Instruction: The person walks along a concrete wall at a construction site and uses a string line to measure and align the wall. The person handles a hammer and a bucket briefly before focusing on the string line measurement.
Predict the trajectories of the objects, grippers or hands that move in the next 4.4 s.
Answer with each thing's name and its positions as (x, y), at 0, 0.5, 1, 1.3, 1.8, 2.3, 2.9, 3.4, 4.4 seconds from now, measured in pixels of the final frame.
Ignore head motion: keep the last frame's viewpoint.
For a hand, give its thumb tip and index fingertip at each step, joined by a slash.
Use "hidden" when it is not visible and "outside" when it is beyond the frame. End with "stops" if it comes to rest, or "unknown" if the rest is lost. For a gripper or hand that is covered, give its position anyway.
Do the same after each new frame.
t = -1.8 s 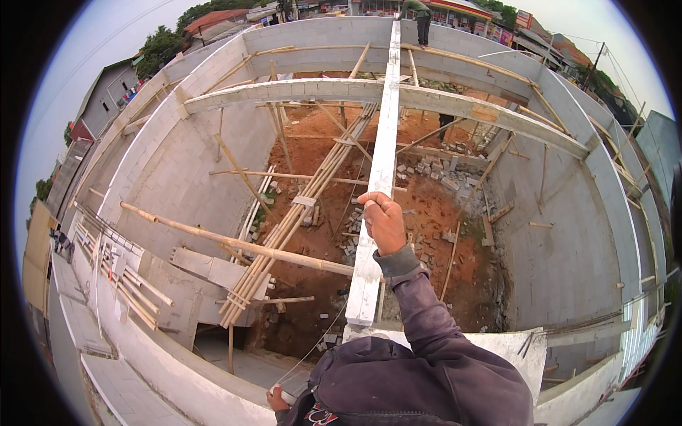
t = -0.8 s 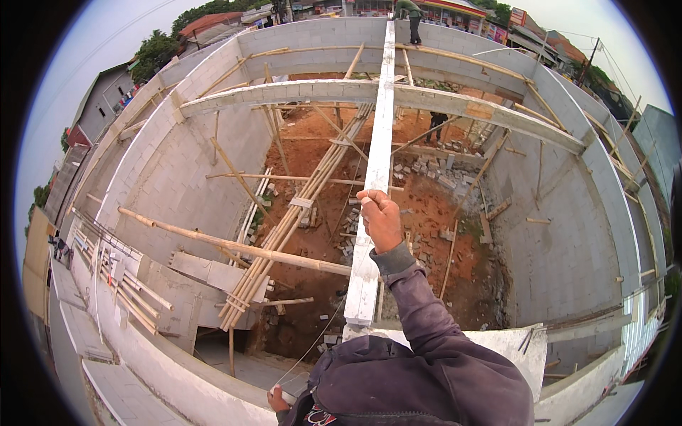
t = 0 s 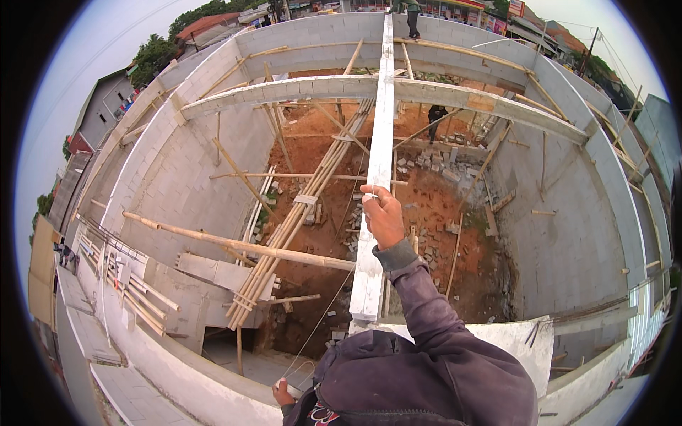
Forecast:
spool of white string: (287, 389) (154, 227) (140, 245) (214, 357) (230, 415) outside outside outside hidden
left hand: (282, 380)/(282, 380) (166, 235)/(148, 230) (147, 238)/(137, 227) (212, 351)/(208, 338) (216, 410)/(219, 405) outside/(214, 425) outside outside outside/(239, 425)
right hand: (365, 198)/(362, 189) (333, 201)/(328, 192) (346, 222)/(341, 210) (332, 237)/(329, 226) (330, 200)/(330, 187) (359, 103)/(357, 103) (368, 93)/(365, 93) (380, 95)/(376, 94) (384, 96)/(379, 94)

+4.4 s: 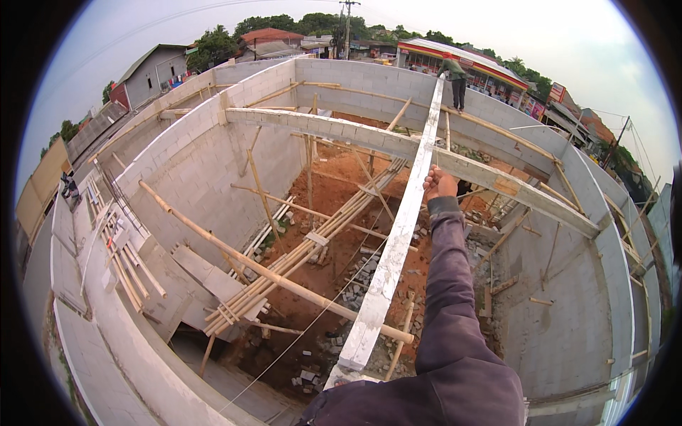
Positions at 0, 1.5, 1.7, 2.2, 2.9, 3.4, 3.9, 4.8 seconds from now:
left hand: outside (223, 411)/(219, 406) (222, 410)/(221, 406) (221, 410)/(222, 408) (225, 408)/(225, 406) (226, 413)/(224, 408) (197, 411)/(200, 406) (203, 397)/(193, 381)
right hand: (437, 169)/(433, 165) (436, 182)/(434, 179) (436, 181)/(433, 179) (435, 182)/(432, 179) (436, 180)/(433, 178) (428, 178)/(422, 176) (338, 199)/(331, 200) (212, 326)/(210, 313)

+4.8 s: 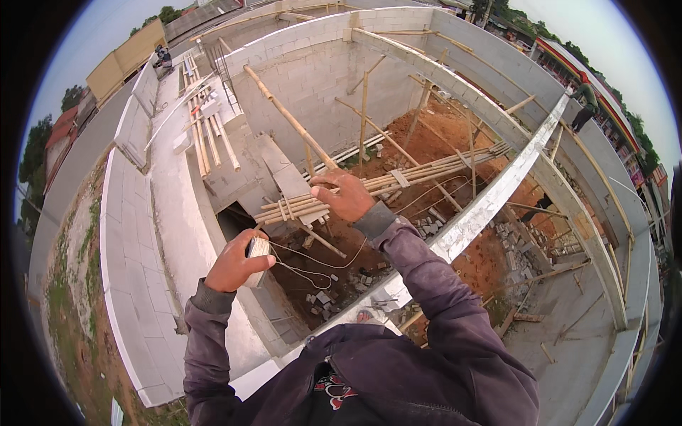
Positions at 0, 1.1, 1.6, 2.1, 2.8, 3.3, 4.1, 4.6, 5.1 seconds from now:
spool of white string: (257, 256) (165, 341) (134, 391) (170, 358) (165, 357) (134, 382) (158, 389) (158, 395) (190, 393)
left hand: (269, 261)/(263, 242) (141, 336)/(161, 318) (124, 399)/(124, 381) (146, 360)/(158, 343) (158, 362)/(154, 341) (125, 385)/(128, 381) (158, 392)/(151, 387) (161, 392)/(158, 391) (177, 392)/(173, 380)
right hand: (317, 194)/(318, 182) (232, 301)/(236, 306) (243, 288)/(250, 288) (196, 319)/(193, 307) (167, 326)/(172, 328) (209, 374)/(213, 370) (169, 385)/(177, 379) (192, 385)/(201, 379) (187, 370)/(195, 368)

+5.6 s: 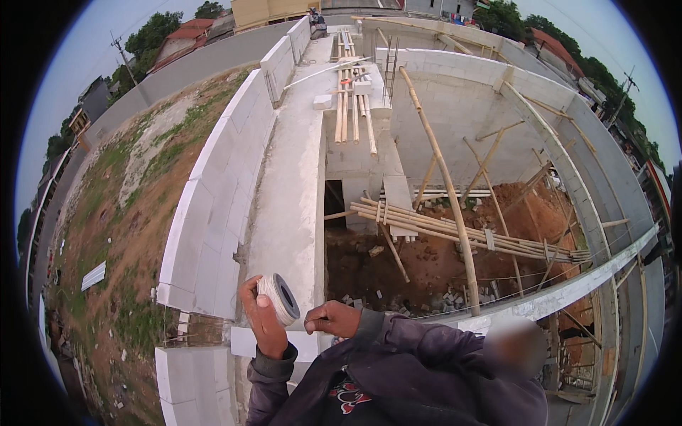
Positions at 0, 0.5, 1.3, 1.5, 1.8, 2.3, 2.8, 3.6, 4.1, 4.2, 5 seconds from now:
spool of white string: (278, 299) (280, 284) (382, 246) (375, 200) (395, 266) (402, 231) (408, 195) (416, 196) (449, 185) (444, 165) (317, 303)
left hand: (277, 302)/(275, 288) (257, 277)/(280, 265) (379, 215)/(373, 205) (365, 196)/(366, 184) (403, 256)/(396, 246) (371, 202)/(406, 203) (381, 176)/(397, 168) (388, 177)/(401, 167) (411, 167)/(434, 158) (410, 155)/(424, 141) (278, 278)/(293, 261)
right hand: (307, 325)/(313, 325) (319, 299)/(322, 298) (400, 240)/(401, 238) (403, 238)/(407, 235) (442, 228)/(442, 225) (453, 228)/(449, 230) (429, 235)/(424, 233) (443, 233)/(437, 229) (467, 223)/(465, 220) (457, 229)/(455, 225) (315, 272)/(324, 272)

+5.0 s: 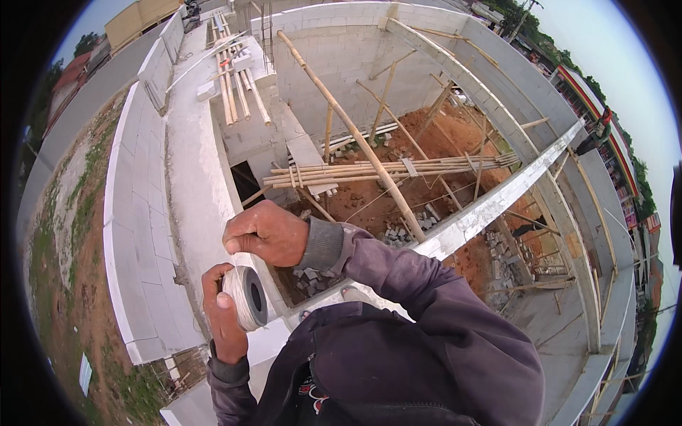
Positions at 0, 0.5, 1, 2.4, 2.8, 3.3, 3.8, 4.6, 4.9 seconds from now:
spool of white string: (245, 297) (180, 362) (144, 337) (87, 184) (98, 148) (119, 192) (155, 204) (191, 346) (241, 403)
left hand: (194, 288)/(204, 263) (154, 365)/(154, 345) (134, 340)/(134, 333) (78, 179)/(89, 165) (92, 147)/(105, 139) (114, 174)/(132, 169) (143, 205)/(164, 196) (190, 351)/(213, 351) (241, 412)/(261, 405)
right hand: (231, 264)/(241, 260) (168, 316)/(177, 313) (128, 314)/(134, 313) (102, 174)/(106, 178) (111, 173)/(114, 176) (129, 182)/(135, 187) (153, 239)/(156, 240) (203, 356)/(207, 352) (218, 395)/(223, 390)

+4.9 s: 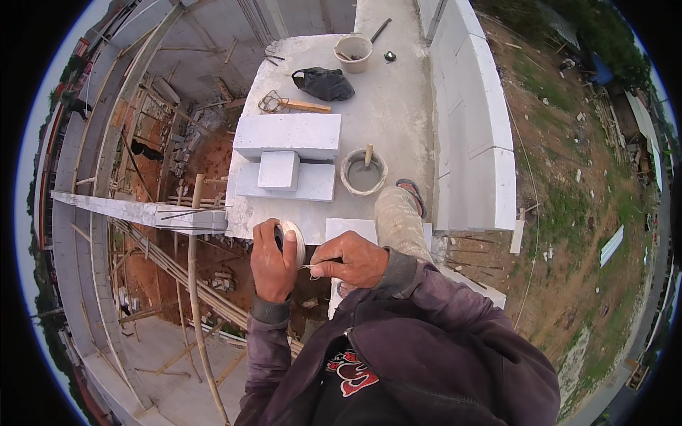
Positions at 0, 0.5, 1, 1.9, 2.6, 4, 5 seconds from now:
spool of white string: (290, 245) (382, 67) (405, 3) outside outside hidden hidden
left hand: (284, 239)/(277, 227) (381, 58)/(367, 59) outside/(398, 1) outside outside (382, 10)/(384, 14) (380, 24)/(380, 27)
right hand: (318, 268)/(320, 265) (403, 82)/(400, 90) outside/(406, 3) outside outside (485, 1)/(491, 8) (442, 10)/(440, 14)

